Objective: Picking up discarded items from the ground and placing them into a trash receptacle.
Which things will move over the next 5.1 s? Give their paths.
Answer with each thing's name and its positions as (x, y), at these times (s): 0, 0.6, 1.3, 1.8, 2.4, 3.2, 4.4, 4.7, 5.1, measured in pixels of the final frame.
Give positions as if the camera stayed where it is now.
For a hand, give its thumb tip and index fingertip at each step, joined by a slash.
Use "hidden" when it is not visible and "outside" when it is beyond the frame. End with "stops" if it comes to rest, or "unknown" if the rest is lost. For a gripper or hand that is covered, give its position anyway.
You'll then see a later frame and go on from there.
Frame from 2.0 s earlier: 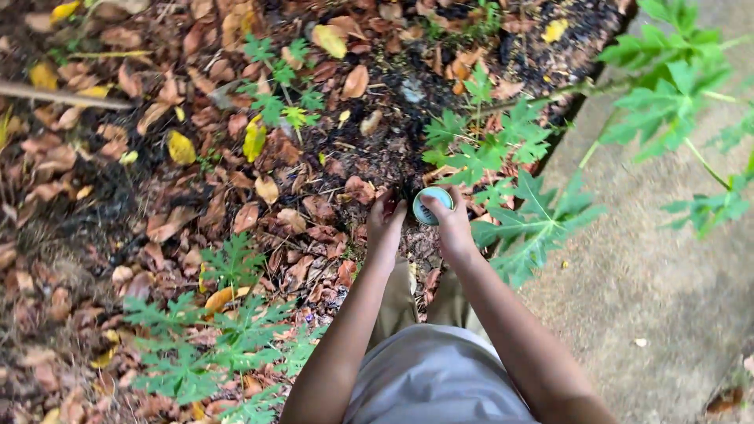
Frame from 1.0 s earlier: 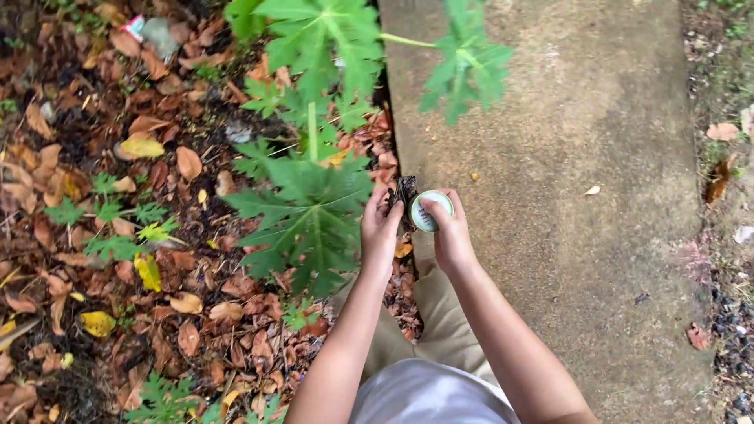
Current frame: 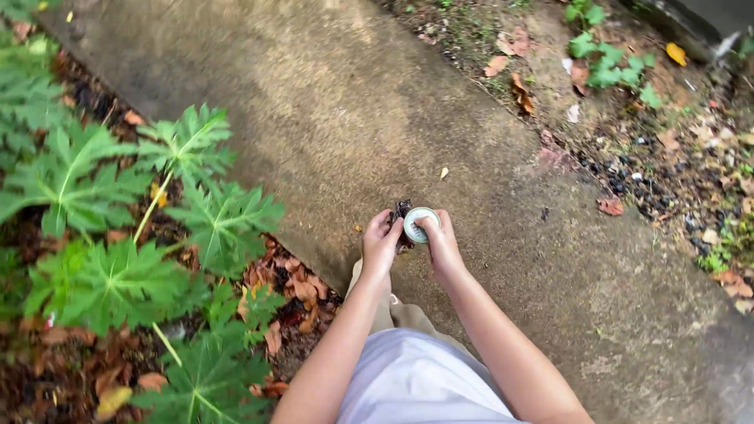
small round pale green cup: (421, 225) (440, 178) (558, 172) (576, 152) (590, 67) (648, 23) outside outside outside
dark crumpled wrapper scraps: (402, 219) (431, 149) (590, 132) (629, 98) outside outside outside outside outside
left hand: (399, 219)/(392, 208) (430, 144)/(428, 140) (590, 125)/(585, 125) (650, 101)/(614, 90) outside outside outside outside outside
right hand: (422, 219)/(422, 217) (457, 150)/(456, 151) (630, 126)/(624, 131) (659, 100)/(651, 106) outside/(665, 1) outside outside outside outside

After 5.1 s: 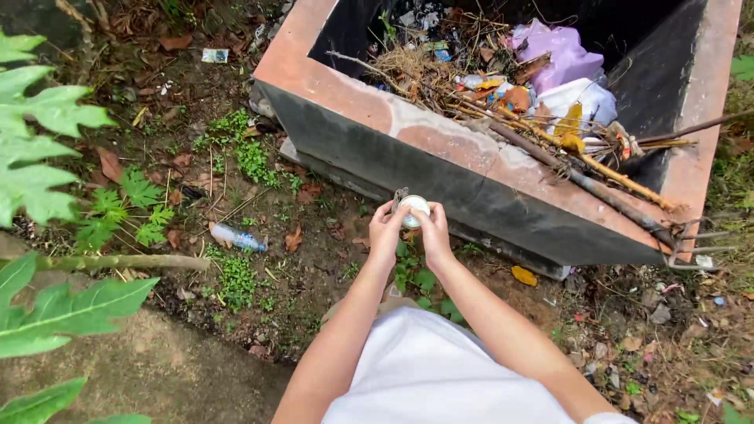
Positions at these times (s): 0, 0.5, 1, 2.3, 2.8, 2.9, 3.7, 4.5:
small round pale green cup: (412, 211) (433, 167) (439, 127) (451, 96) stops
dark crumpled wrapper scraps: (399, 198) (427, 136) (435, 74) hidden hidden hidden hidden hidden
left hand: (406, 206)/(396, 200) (430, 141)/(425, 138) (436, 77)/(431, 80) (440, 75)/(440, 56) (458, 95)/(464, 75) (464, 98)/(469, 78) (506, 233)/(527, 220) (496, 381)/(528, 386)
right hand: (416, 208)/(419, 207) (441, 143)/(445, 144) (445, 77)/(450, 83) (463, 88)/(479, 97) (469, 104)/(490, 108) (472, 108)/(495, 111) (509, 245)/(532, 259) (485, 395)/outside

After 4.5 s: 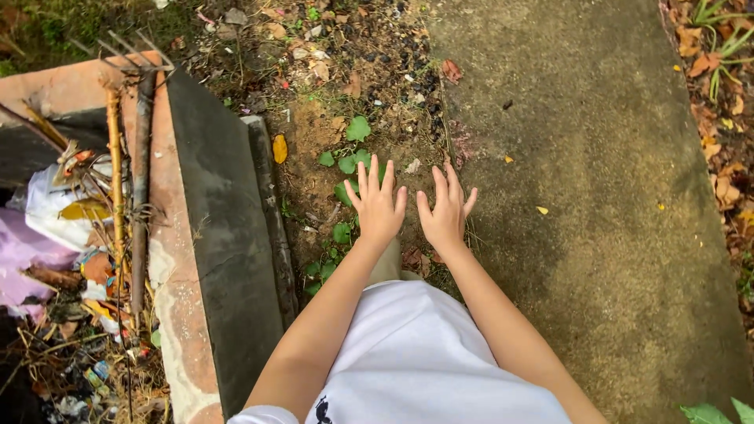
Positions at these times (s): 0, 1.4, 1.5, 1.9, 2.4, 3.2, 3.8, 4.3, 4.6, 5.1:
left hand: (403, 188)/(389, 161) (546, 79)/(557, 53) (555, 77)/(567, 51) (625, 75)/(640, 52) (737, 54)/outside outside outside outside outside outside
right hand: (420, 192)/(435, 169) (563, 85)/(594, 74) (571, 83)/(603, 72) (646, 76)/(677, 68) (747, 63)/outside outside outside outside outside outside

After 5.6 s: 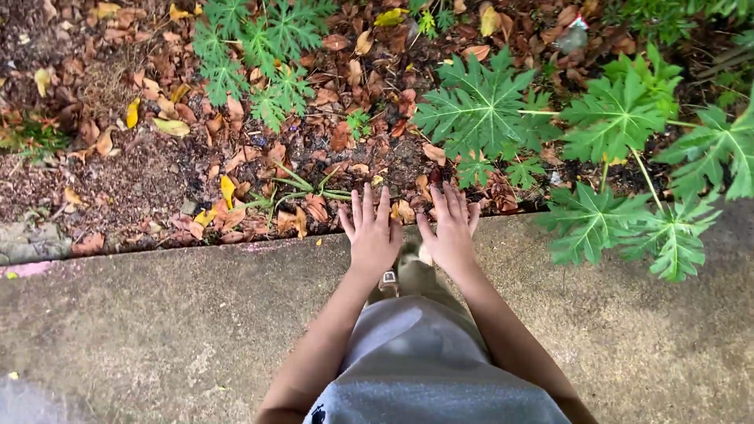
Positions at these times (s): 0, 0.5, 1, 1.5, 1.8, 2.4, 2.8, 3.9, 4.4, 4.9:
left hand: (396, 223)/(383, 188) (399, 136)/(382, 101) (402, 90)/(378, 58) (401, 38)/(381, 3) (372, 2)/outside outside outside outside outside outside
right hand: (420, 216)/(435, 186) (414, 128)/(428, 91) (428, 90)/(439, 55) (416, 34)/outside outside outside outside outside outside outside

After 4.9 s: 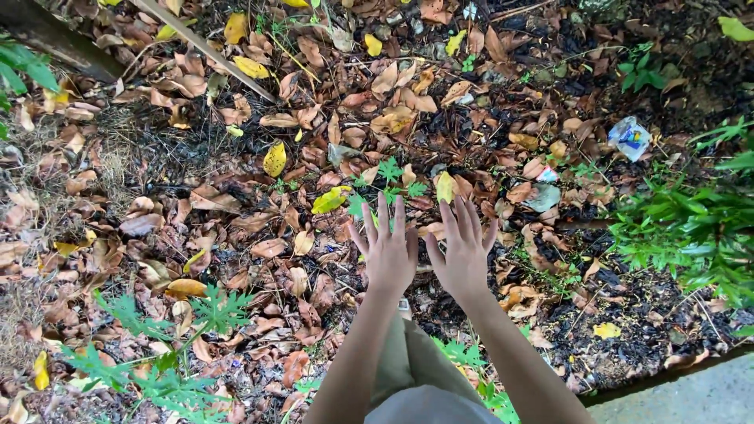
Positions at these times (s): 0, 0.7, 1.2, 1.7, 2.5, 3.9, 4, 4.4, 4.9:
left hand: (412, 232)/(397, 198) (389, 117)/(378, 75) (394, 38)/outside outside outside outside outside outside outside
right hand: (428, 235)/(446, 202) (403, 116)/(422, 78) (411, 31)/outside outside outside outside outside outside outside

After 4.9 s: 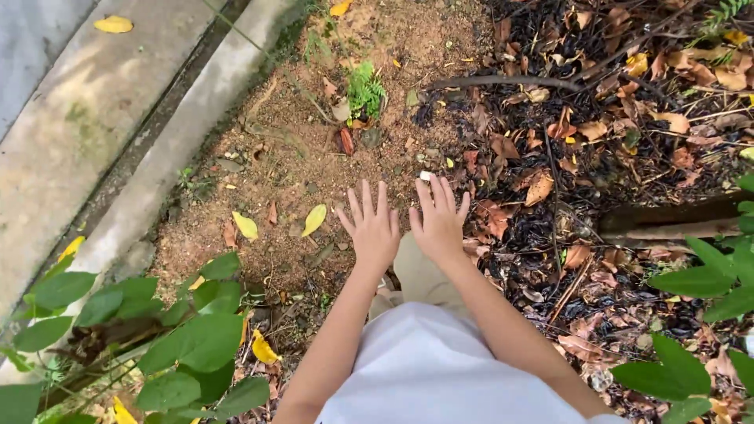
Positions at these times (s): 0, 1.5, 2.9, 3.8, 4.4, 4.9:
left hand: (395, 212)/(380, 184) (463, 8)/outside (401, 18)/outside (408, 64)/(429, 41) (410, 98)/(431, 79) (404, 145)/(423, 136)
right hand: (412, 210)/(420, 182) (472, 21)/outside (420, 24)/outside (413, 63)/(439, 54) (412, 107)/(438, 102) (409, 147)/(430, 146)

